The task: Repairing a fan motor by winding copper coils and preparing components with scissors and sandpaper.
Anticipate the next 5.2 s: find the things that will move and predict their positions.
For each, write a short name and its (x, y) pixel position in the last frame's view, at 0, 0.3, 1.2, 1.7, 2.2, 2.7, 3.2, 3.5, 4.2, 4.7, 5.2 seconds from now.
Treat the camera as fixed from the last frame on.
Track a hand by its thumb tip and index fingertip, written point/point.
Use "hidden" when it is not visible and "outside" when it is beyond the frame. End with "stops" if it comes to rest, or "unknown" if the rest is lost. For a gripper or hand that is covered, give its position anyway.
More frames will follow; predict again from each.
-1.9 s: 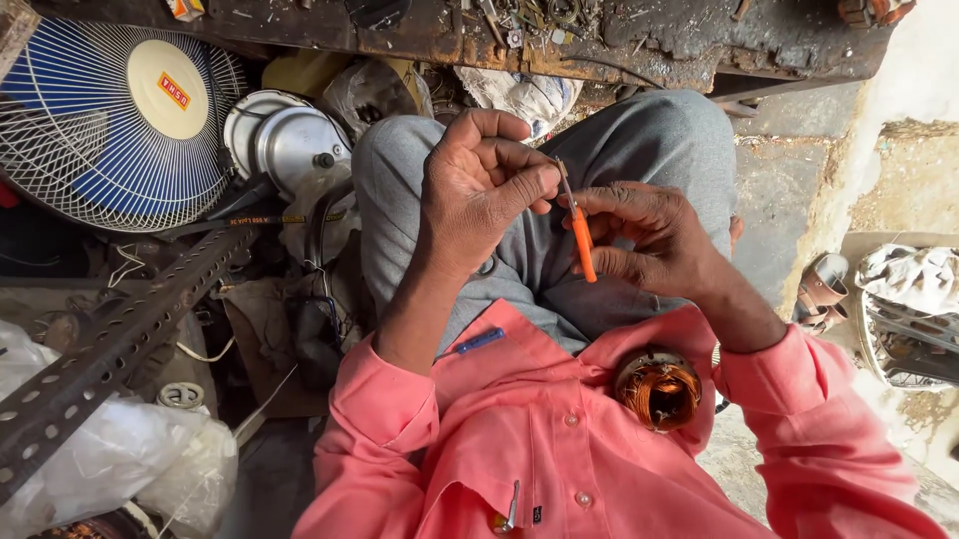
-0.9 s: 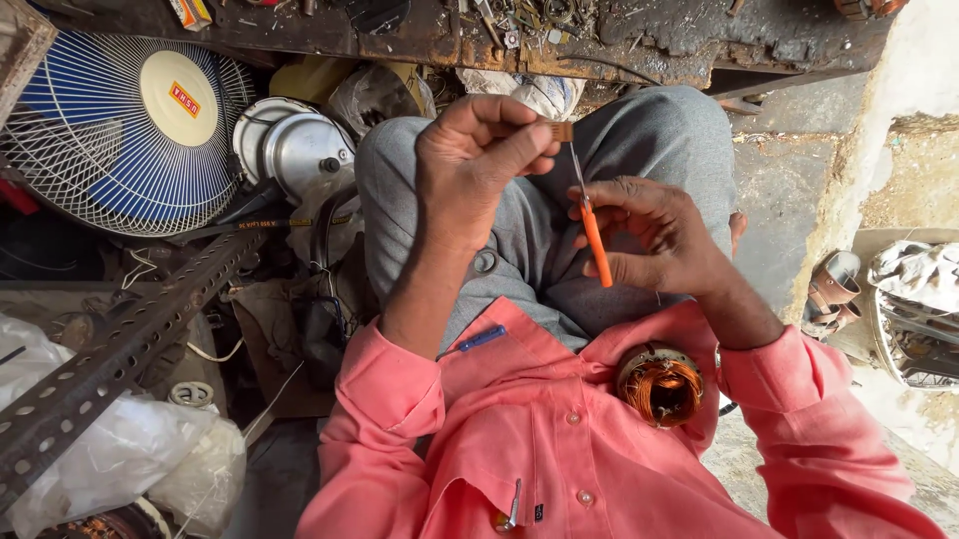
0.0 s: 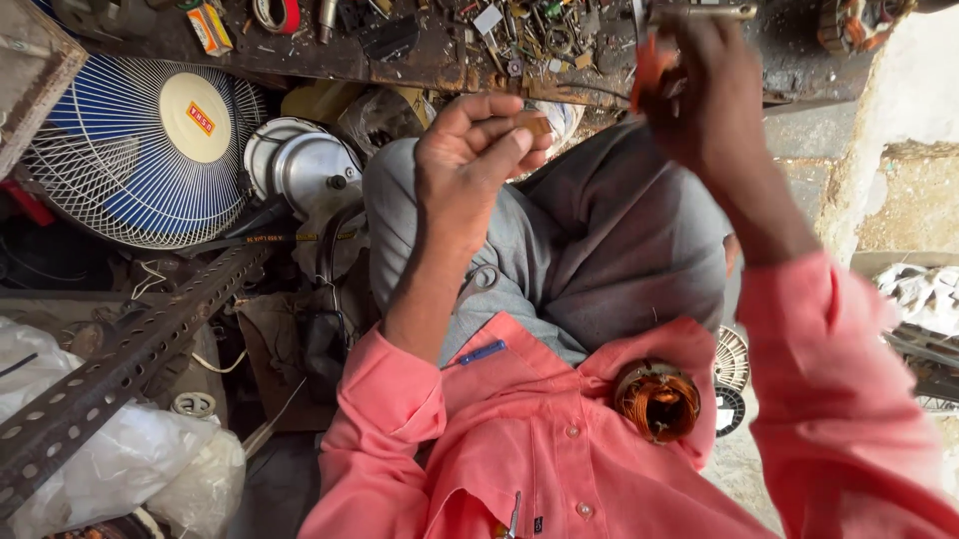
orange-handled scissors: (644, 63) (626, 43) (693, 27) (656, 42) (692, 31) (607, 54) (595, 44) (598, 49) (574, 199) (604, 386) (643, 354)
small brown sandpaper square: (535, 129) (523, 153) hidden hidden hidden (456, 68) stops
large yellow-backed sandpaper sheet: (322, 100) (322, 100) (322, 100) (322, 100) (322, 100) (322, 100) (223, 125) (198, 128) outside (493, 291) (548, 308)
left hand: (521, 136)/(514, 111) (505, 164)/(504, 141) (114, 279)/(198, 220) (358, 278)/(339, 265) (380, 277)/(383, 277) (297, 143)/(301, 146) (293, 121)/(294, 121) (284, 134)/(278, 131) (49, 346)/(20, 310) (232, 199)/(295, 155) (485, 382)/(478, 348)
right hand: (640, 93)/(647, 33) (641, 59)/(644, 57) (730, 56)/(747, 15) (661, 76)/(675, 72) (690, 61)/(705, 65) (620, 70)/(605, 53) (598, 48)/(590, 32) (601, 59)/(599, 10) (593, 233)/(551, 188) (619, 437)/(577, 378) (628, 410)/(627, 288)

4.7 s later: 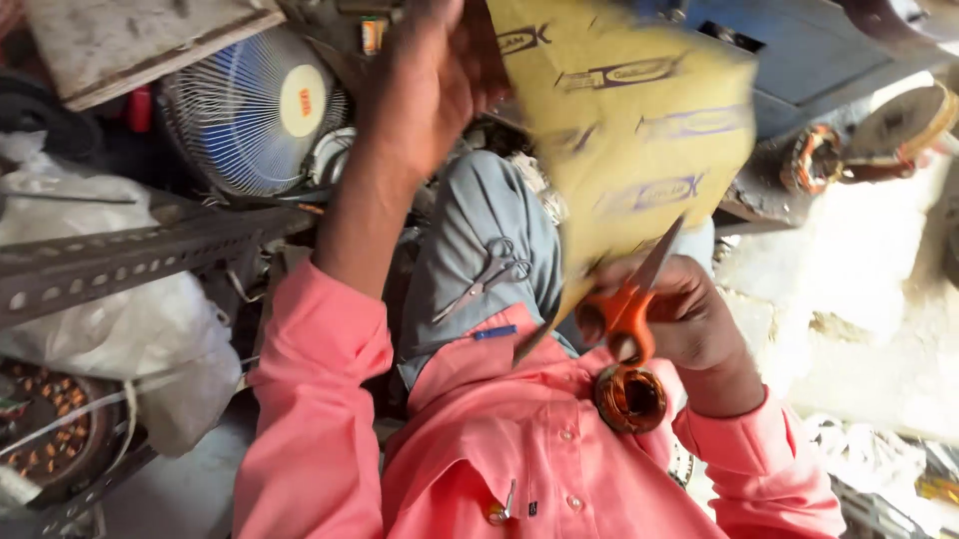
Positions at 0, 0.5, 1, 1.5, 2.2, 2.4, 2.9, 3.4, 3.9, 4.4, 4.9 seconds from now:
orange-handled scissors: (632, 302) (683, 263) (591, 377) (580, 356) (575, 342) (575, 339) (575, 330) (564, 332) (569, 348) (578, 330) (576, 324)
large yellow-backed sandpaper sheet: (629, 127) (614, 217) (616, 242) (629, 253) (625, 252) (626, 251) (623, 253) (624, 255) (608, 259) (618, 250) (620, 256)
small yellow sandpaper strips: hidden hidden hidden hidden hidden hidden hidden (541, 273) (514, 252) (523, 260) (529, 265)
left hand: (456, 7)/(498, 8) (523, 286)/(525, 258) (528, 256)/(529, 240) (554, 278)/(554, 245) (557, 273)/(555, 242) (556, 275)/(556, 246) (557, 284)/(559, 256) (570, 285)/(568, 249) (541, 253)/(547, 240) (553, 262)/(556, 242) (560, 268)/(562, 249)
right hand: (632, 350)/(611, 291) (661, 304)/(682, 214) (600, 414)/(572, 353) (585, 396)/(559, 329) (583, 372)/(556, 315) (577, 373)/(555, 312) (576, 363)/(557, 315) (572, 360)/(549, 313) (586, 391)/(561, 331) (581, 362)/(556, 306) (575, 358)/(560, 303)

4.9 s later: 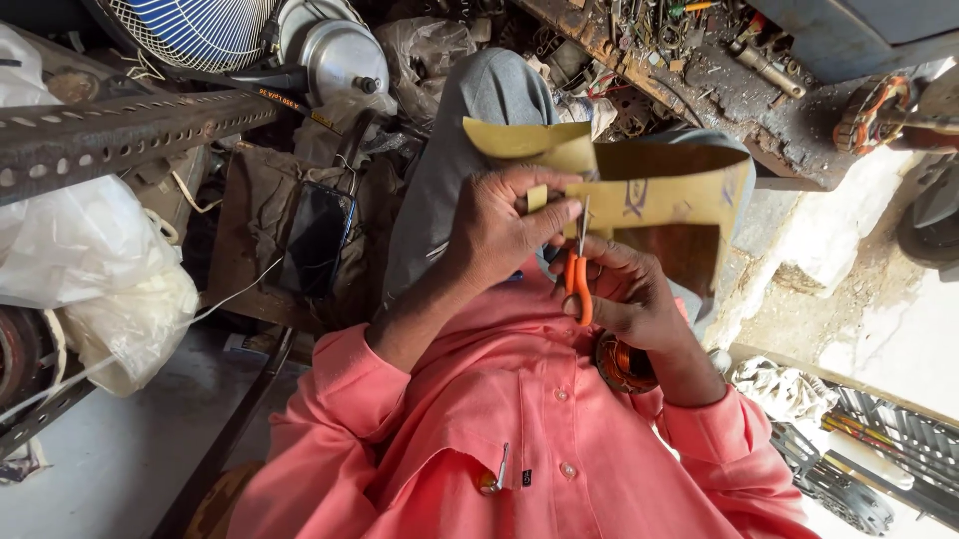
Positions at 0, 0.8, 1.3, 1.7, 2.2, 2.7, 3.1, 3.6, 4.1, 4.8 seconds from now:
orange-handled scissors: (578, 269) (569, 275) (582, 305) (586, 282) (583, 282) (587, 278) (584, 296) (806, 364) (639, 337) (586, 295)
large yellow-backed sandpaper sheet: (644, 198) (628, 199) (627, 191) (634, 199) (632, 198) (636, 192) (629, 194) (614, 227) (636, 194) (627, 212)
small yellow sandpaper strips: (536, 198) (551, 211) (522, 193) (533, 198) (530, 201) (533, 199) (534, 194) (553, 219) (562, 211) (540, 213)
left hand: (572, 205)/(576, 183) (572, 218)/(572, 195) (562, 192)/(565, 190) (572, 206)/(569, 199) (573, 206)/(569, 197) (575, 204)/(573, 193) (566, 193)/(562, 183) (569, 186)/(560, 194) (579, 186)/(579, 173) (579, 212)/(576, 202)
right hand: (573, 306)/(564, 245) (568, 311)/(553, 259) (581, 336)/(560, 284) (586, 322)/(567, 258) (585, 320)/(578, 256) (586, 319)/(567, 255) (599, 335)/(569, 282) (793, 406)/(776, 323) (650, 384)/(626, 307) (589, 339)/(570, 270)

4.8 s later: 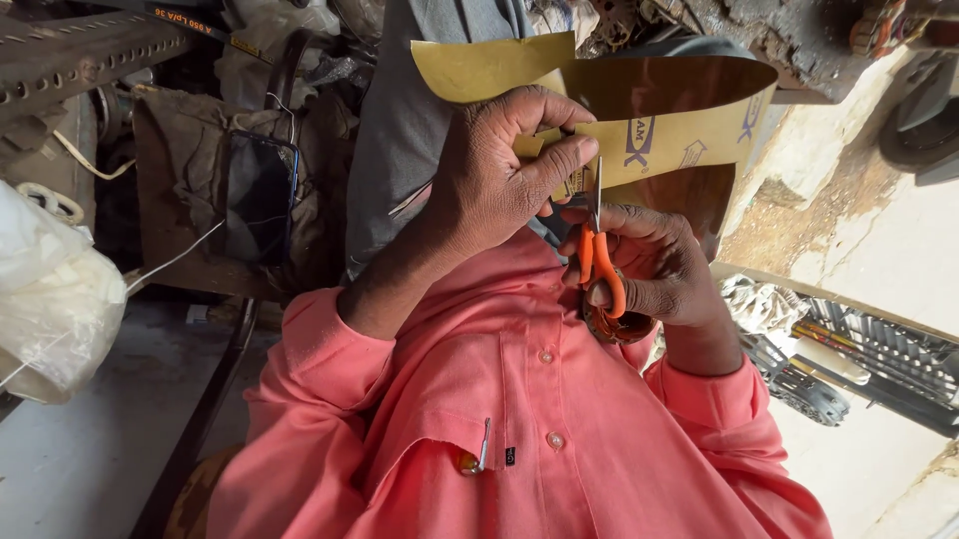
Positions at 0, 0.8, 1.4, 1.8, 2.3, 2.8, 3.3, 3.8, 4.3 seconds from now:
orange-handled scissors: (596, 246) (595, 233) (593, 238) (593, 238) (596, 283) (751, 254) (711, 198) (664, 120) (669, 85)
large yellow-backed sandpaper sheet: (644, 135) (648, 136) (678, 136) (683, 141) (693, 24) outside outside outside outside
small yellow sandpaper strips: (539, 147) (546, 156) (585, 174) (586, 183) (327, 54) outside outside outside outside
left hand: (590, 143)/(585, 129) (595, 161)/(590, 137) (607, 162)/(601, 131) (613, 168)/(600, 163) outside outside outside outside outside
right hand: (600, 298)/(576, 215) (594, 279)/(589, 207) (592, 284)/(576, 214) (592, 280)/(578, 211) (603, 306)/(585, 246) (735, 301)/(731, 213) (705, 240)/(706, 164) (646, 152)/(658, 93) (651, 126)/(661, 52)

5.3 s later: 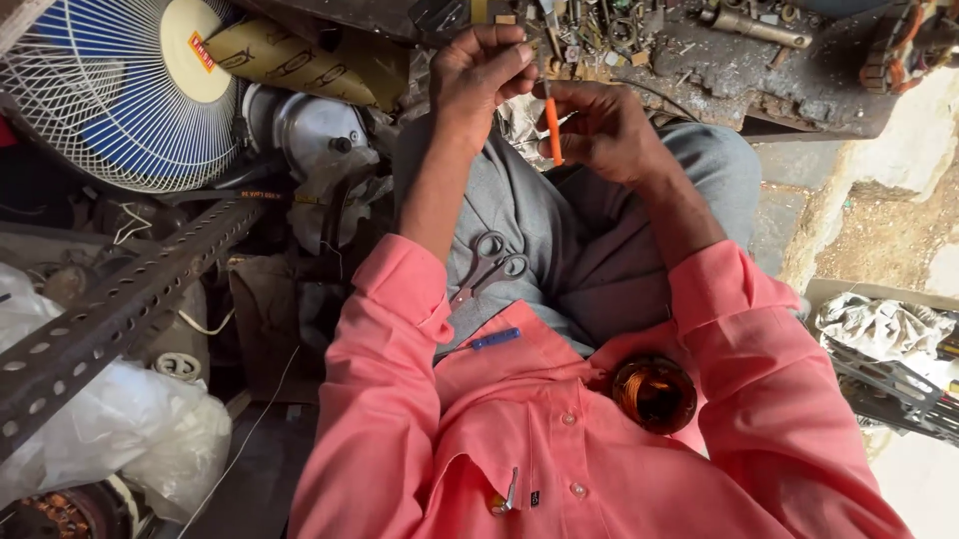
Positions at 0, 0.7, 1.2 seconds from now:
orange-handled scissors: (550, 114) (690, 53) (666, 51)
left hand: (521, 52)/(516, 34) (529, 80)/(531, 63) (526, 66)/(527, 34)
right hand: (546, 146)/(538, 92) (700, 42)/(707, 69) (667, 78)/(688, 13)

